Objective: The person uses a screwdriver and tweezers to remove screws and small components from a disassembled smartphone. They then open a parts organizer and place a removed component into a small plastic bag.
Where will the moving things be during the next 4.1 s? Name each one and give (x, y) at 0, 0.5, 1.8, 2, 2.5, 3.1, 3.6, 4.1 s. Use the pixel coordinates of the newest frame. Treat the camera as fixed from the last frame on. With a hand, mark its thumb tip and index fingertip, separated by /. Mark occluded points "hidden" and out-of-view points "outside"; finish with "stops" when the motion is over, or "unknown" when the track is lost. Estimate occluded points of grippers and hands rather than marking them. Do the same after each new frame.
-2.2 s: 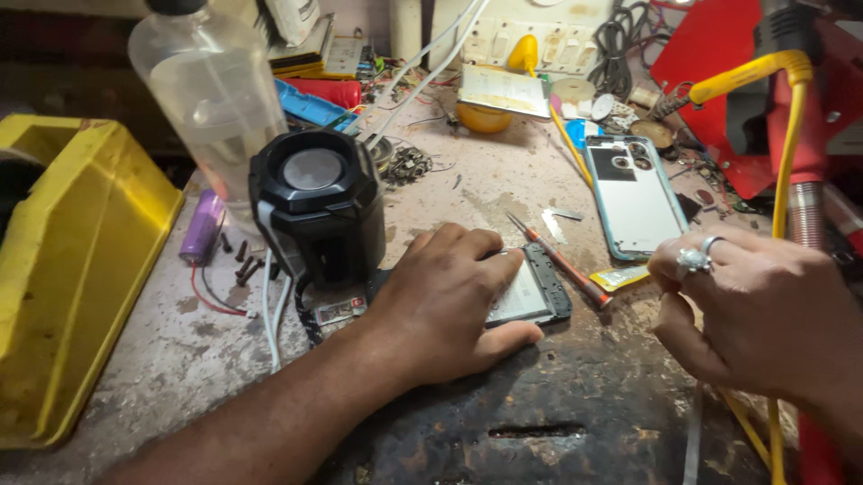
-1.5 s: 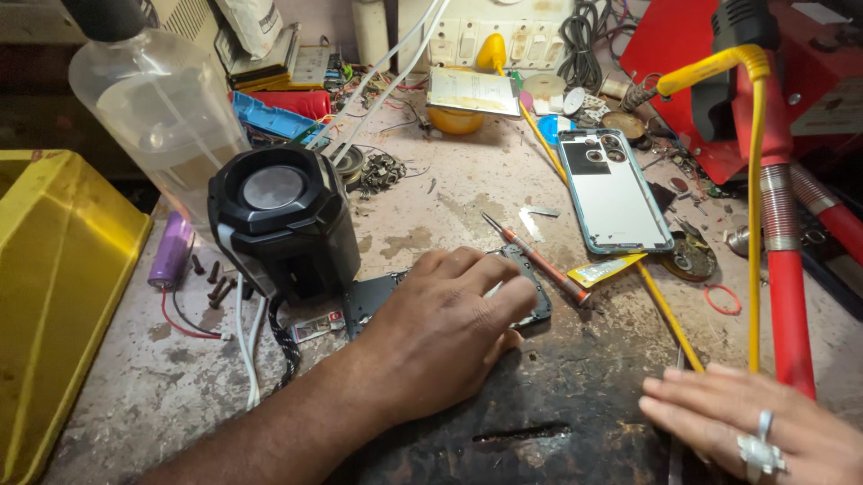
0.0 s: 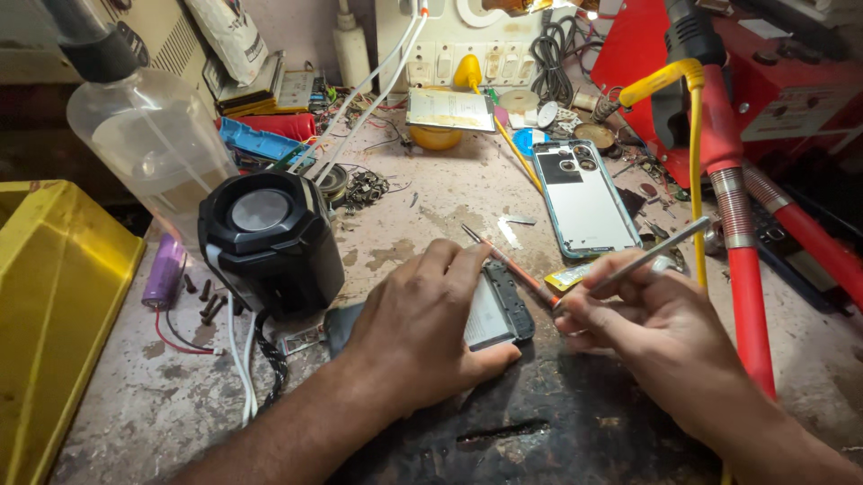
opened smartphone with exposed battery: (431, 321) (433, 329) (432, 340) (441, 338) (446, 336) stops
metal tweezers: (634, 265) (546, 384) (606, 254) (614, 252) (635, 249) (641, 247) (650, 255) (655, 261)
black plastic phone speaker cover: (510, 299) (511, 310) (519, 321) (523, 314) (529, 314) (530, 316) (536, 321) (539, 321)
small orange screwdriver: (515, 269) (498, 277) (445, 213) stops
left hand: (509, 360)/(477, 244) (509, 366)/(484, 269) (509, 386)/(482, 282) (517, 380)/(478, 273) (520, 378)/(480, 272) (522, 383)/(484, 275) (525, 390)/(494, 282) (528, 393)/(498, 286)
right hand: (587, 302)/(585, 294) (549, 344)/(534, 309) (560, 271)/(558, 275) (571, 265)/(565, 268) (592, 265)/(579, 271) (595, 265)/(589, 270) (587, 276)/(588, 268) (587, 275)/(589, 267)

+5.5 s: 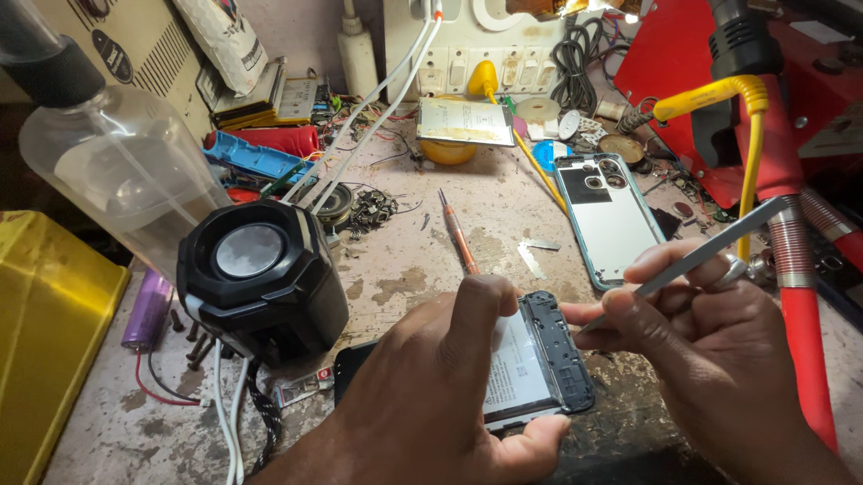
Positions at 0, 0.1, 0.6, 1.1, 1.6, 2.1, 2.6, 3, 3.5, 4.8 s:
opened smartphone with exposed battery: (467, 370) (467, 371) (465, 373) (465, 370) (462, 366) (450, 365) (446, 373) (445, 368) (441, 376) (440, 384)
metal tweezers: (685, 265) (685, 267) (684, 265) (687, 267) (706, 274) (711, 366) (703, 360) (681, 387) (666, 350) (679, 352)
black plastic phone speaker cover: (560, 350) (560, 350) (563, 354) (560, 350) (557, 345) (551, 347) (540, 355) (542, 361) (539, 377) (546, 384)
small orange screwdriver: (458, 238) (458, 238) (458, 238) (458, 238) (458, 238) (458, 238) (458, 238) (458, 238) (458, 238) (428, 236)
left hand: (548, 426)/(505, 299) (547, 427)/(505, 299) (551, 433)/(515, 305) (549, 426)/(504, 302) (547, 422)/(502, 298) (544, 420)/(513, 318) (534, 419)/(504, 321) (531, 429)/(510, 316) (543, 468)/(493, 292) (541, 465)/(501, 336)
right hand: (627, 293)/(629, 277) (624, 292)/(625, 279) (619, 287)/(627, 278) (618, 290)/(628, 281) (640, 304)/(651, 286) (633, 372)/(655, 362) (621, 363)/(634, 353) (622, 403)/(629, 378) (607, 364)/(618, 347) (603, 357)/(619, 344)

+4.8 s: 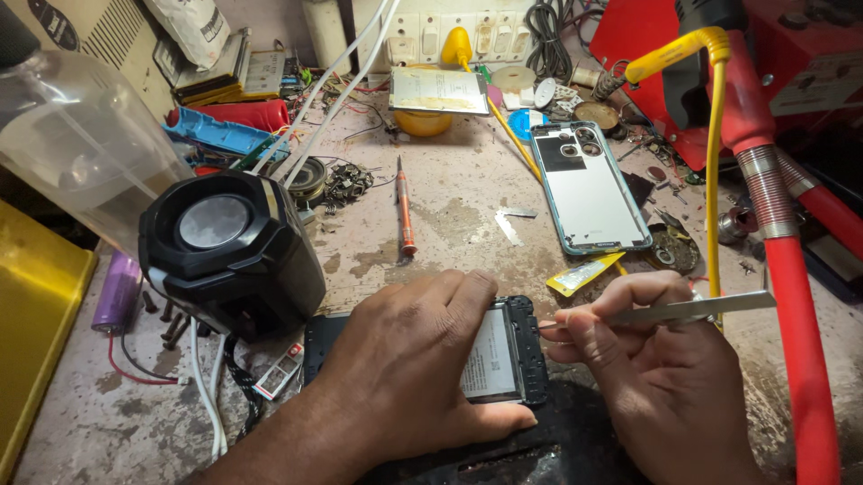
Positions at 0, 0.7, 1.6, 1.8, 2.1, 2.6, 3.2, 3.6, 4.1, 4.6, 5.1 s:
opened smartphone with exposed battery: (425, 356) (425, 358) (425, 362) (427, 363) (426, 364) (428, 363) (436, 370) (440, 366) (475, 379) stops
metal tweezers: (655, 313) (664, 324) (660, 310) (662, 310) (655, 278) (642, 285) (628, 381) (608, 404) (560, 417) (537, 414) (538, 414)
black plastic phone speaker cover: (529, 350) (532, 351) (532, 358) (534, 359) (534, 362) (534, 362) (538, 356) (537, 348) (546, 323) (538, 321) (537, 321)
left hand: (525, 426)/(484, 306) (522, 423)/(488, 303) (523, 433)/(490, 312) (528, 435)/(490, 313) (528, 433)/(490, 317) (529, 437)/(491, 315) (547, 447)/(494, 308) (539, 422)/(502, 296) (529, 439)/(494, 285) (514, 450)/(485, 294) (510, 450)/(494, 286)
right hand: (583, 322)/(599, 308) (579, 328)/(597, 316) (579, 319)/(593, 304) (582, 319)/(596, 304) (593, 295)/(603, 288) (588, 306)/(589, 298) (569, 358)/(574, 340) (555, 366)/(559, 351) (550, 381)/(545, 347) (534, 404)/(531, 349) (535, 413)/(523, 354)

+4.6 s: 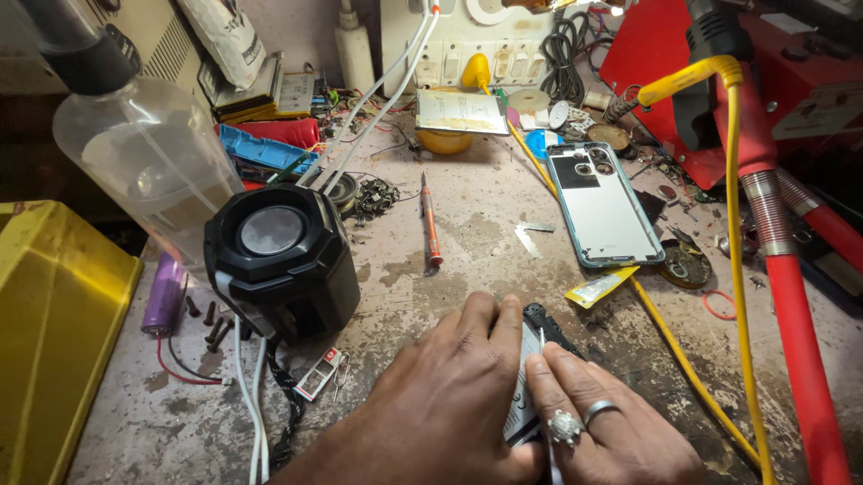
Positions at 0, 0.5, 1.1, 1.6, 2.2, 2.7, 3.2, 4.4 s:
metal tweezers: (550, 424) (551, 425) (550, 422) (635, 389) (607, 350) (593, 337) (585, 320) (677, 277)
black plastic phone speaker cover: (552, 333) (551, 332) (552, 330) (563, 342) (562, 345) (579, 338) (582, 321) (618, 228)
left hand: (529, 459)/(499, 305) (526, 459)/(508, 297) (529, 370)/(513, 321) (524, 357)/(516, 349) (523, 383)/(505, 379) (523, 395)/(498, 389) (568, 480)/(525, 332) (541, 444)/(518, 326)
right hand: (547, 415)/(545, 360) (548, 425)/(536, 365) (553, 415)/(543, 365) (607, 376)/(593, 336) (565, 385)/(538, 290) (593, 425)/(552, 299) (601, 414)/(579, 285) (639, 275)/(644, 252)

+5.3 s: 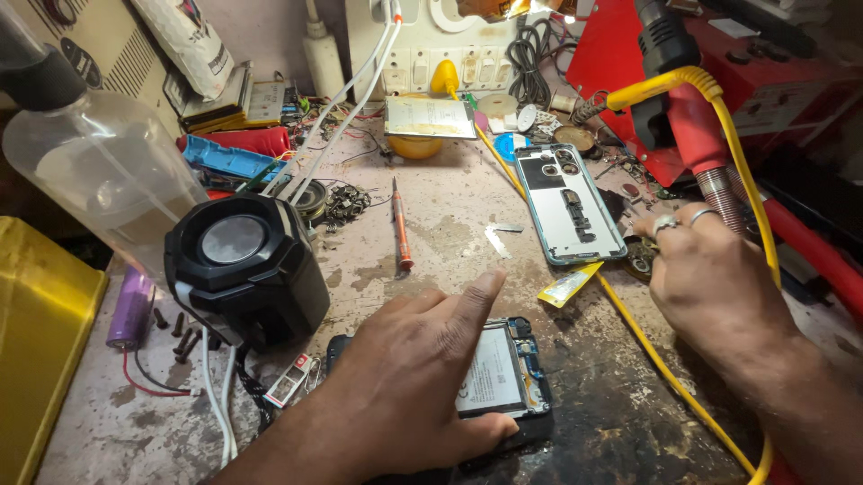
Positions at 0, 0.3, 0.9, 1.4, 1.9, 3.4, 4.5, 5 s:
opened smartphone with exposed battery: (442, 377) (445, 378) (450, 383) (467, 340) (471, 328) stops
left hand: (502, 435)/(486, 264) (507, 436)/(487, 270) (495, 462)/(518, 290) (486, 391)/(461, 348) (489, 379)/(486, 345) (512, 433)/(501, 415) (517, 433)/(498, 413) (508, 417)/(501, 405)
right hand: (678, 249)/(648, 229) (648, 251)/(649, 239) (545, 460)/(542, 346) (478, 461)/(542, 353) (558, 382)/(570, 362) (573, 400)/(559, 382) (554, 388)/(527, 368) (533, 383)/(515, 368)

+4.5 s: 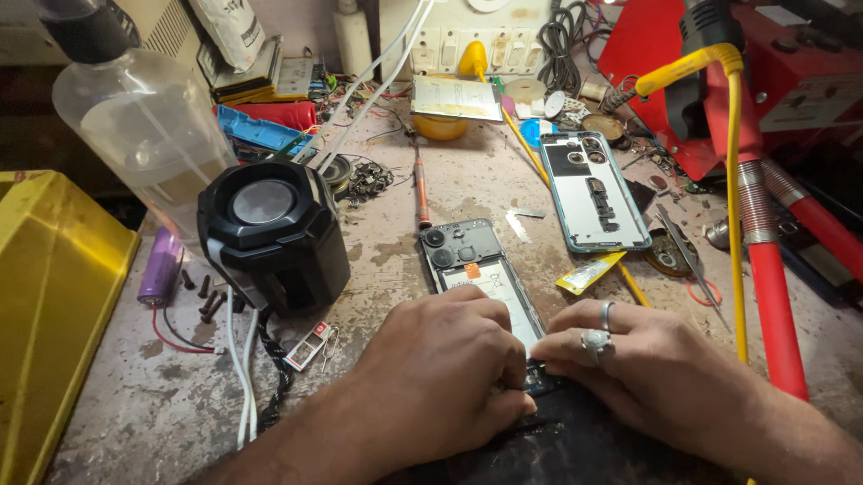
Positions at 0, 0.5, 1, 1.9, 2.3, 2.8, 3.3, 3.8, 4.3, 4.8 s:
metal tweezers: (689, 257) (689, 257) (689, 257) (689, 257) (680, 245) (626, 334) (558, 446) (557, 441) (553, 436) (602, 430)
left hand: (524, 416)/(506, 395) (516, 399)/(509, 388) (481, 346)/(498, 327) (487, 365)/(499, 339) (489, 359)/(504, 335) (494, 370)/(507, 332) (502, 457)/(525, 293) (496, 442)/(517, 295) (493, 449)/(526, 310) (499, 410)/(534, 325)
right hand: (563, 375)/(537, 354) (542, 368)/(526, 353) (598, 319)/(584, 283) (650, 311)/(654, 290) (704, 283)/(705, 283) (656, 373)/(676, 352) (560, 473)/(556, 453) (558, 479)/(550, 458) (540, 452)/(550, 433) (591, 470)/(603, 444)

